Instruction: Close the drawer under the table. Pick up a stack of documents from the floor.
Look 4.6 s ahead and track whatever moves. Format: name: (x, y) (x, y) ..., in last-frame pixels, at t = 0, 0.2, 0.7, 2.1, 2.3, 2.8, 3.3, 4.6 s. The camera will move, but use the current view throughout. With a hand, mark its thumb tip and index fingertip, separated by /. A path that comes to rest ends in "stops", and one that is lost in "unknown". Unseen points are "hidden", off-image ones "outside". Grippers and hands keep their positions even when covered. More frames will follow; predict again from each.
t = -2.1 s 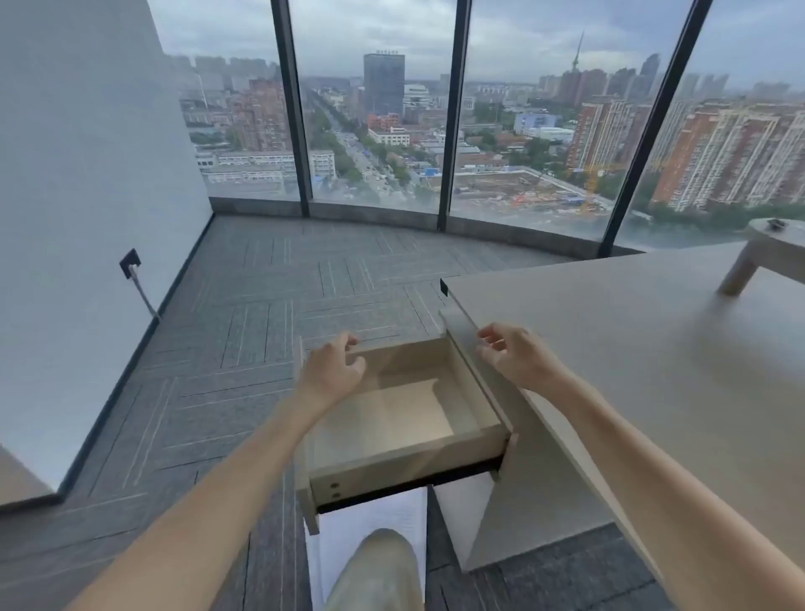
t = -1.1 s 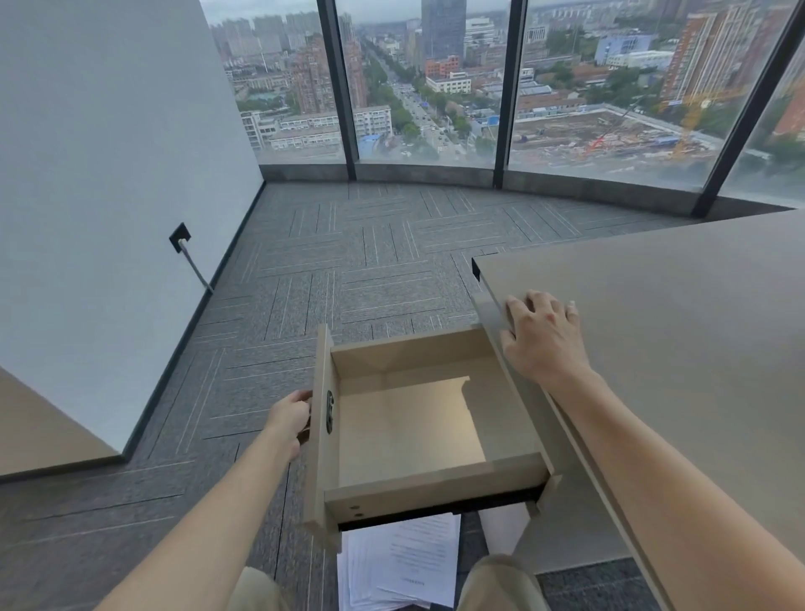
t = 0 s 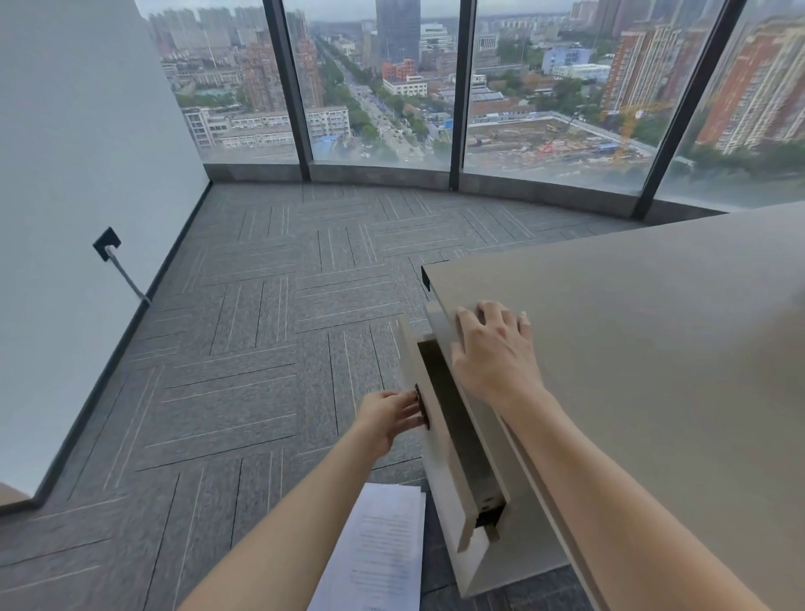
beige wooden drawer: (453, 435) (454, 433) (466, 429) (457, 405) stops
stack of printed documents: (377, 554) (377, 554) (377, 554) (377, 554) (377, 554) (377, 554) (377, 554) (357, 550)
left hand: (420, 393)/(417, 399) (433, 392)/(427, 398) (452, 388)/(448, 390) (386, 401)/(389, 420) (342, 408)/(348, 431) (204, 485)/(204, 494) (236, 500)/(228, 505) (304, 560)/(299, 552)
right hand: (459, 340)/(460, 317) (460, 339)/(459, 316) (459, 341)/(460, 319) (457, 344)/(462, 322) (430, 366)/(439, 339) (264, 491)/(297, 434) (311, 492)/(335, 457) (382, 535)/(408, 514)

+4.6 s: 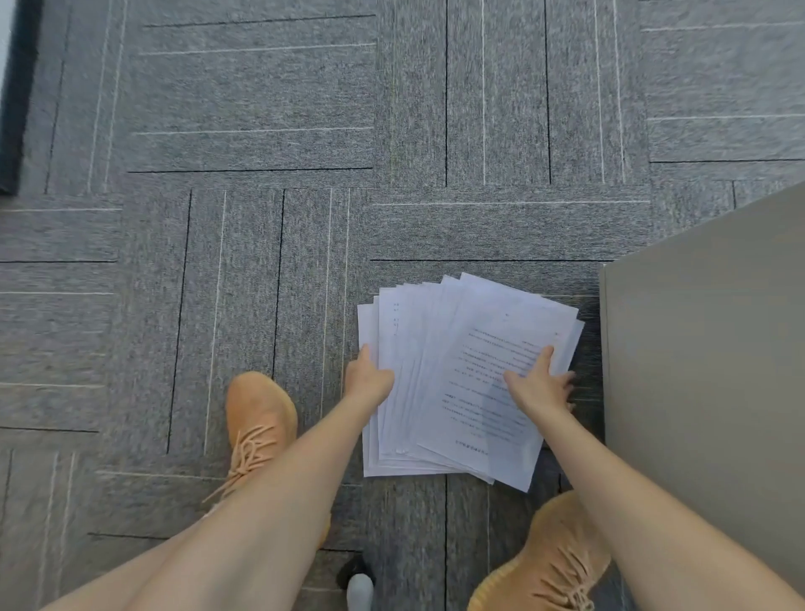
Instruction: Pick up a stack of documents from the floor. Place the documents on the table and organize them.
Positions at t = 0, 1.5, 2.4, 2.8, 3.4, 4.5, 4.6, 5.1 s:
stack of printed documents: (463, 382) (457, 385) (454, 379) (447, 274) hidden hidden hidden hidden
left hand: (382, 375)/(373, 353) (408, 380)/(403, 362) (409, 370)/(410, 353) (348, 272)/(355, 231) unknown
right hand: (505, 370)/(550, 349) (519, 379)/(524, 363) (501, 377)/(506, 367) (570, 285)/(560, 258) unknown

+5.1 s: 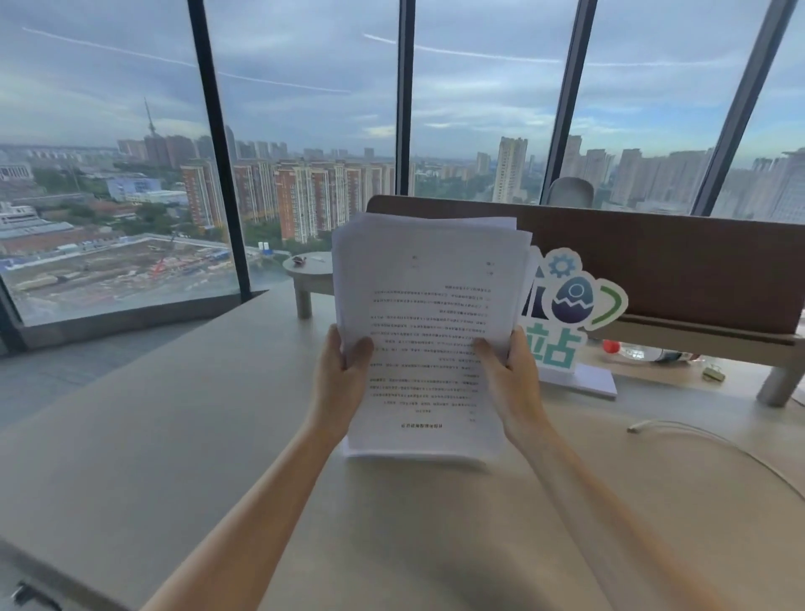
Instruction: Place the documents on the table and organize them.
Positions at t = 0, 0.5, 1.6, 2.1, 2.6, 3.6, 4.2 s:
stack of printed documents: (428, 338) (431, 364) (434, 359) (416, 358) (318, 378) (278, 357) (274, 356)
left hand: (364, 344)/(368, 328) (369, 372)/(368, 372) (373, 386)/(384, 365) (357, 396)/(357, 383) (250, 392)/(265, 388) (223, 350)/(232, 353) (230, 345)/(233, 341)
right hand: (479, 342)/(484, 325) (481, 373)/(482, 356) (486, 370)/(485, 349) (469, 375)/(468, 355) (372, 376)/(358, 367) (322, 356)/(320, 358) (315, 352)/(321, 351)

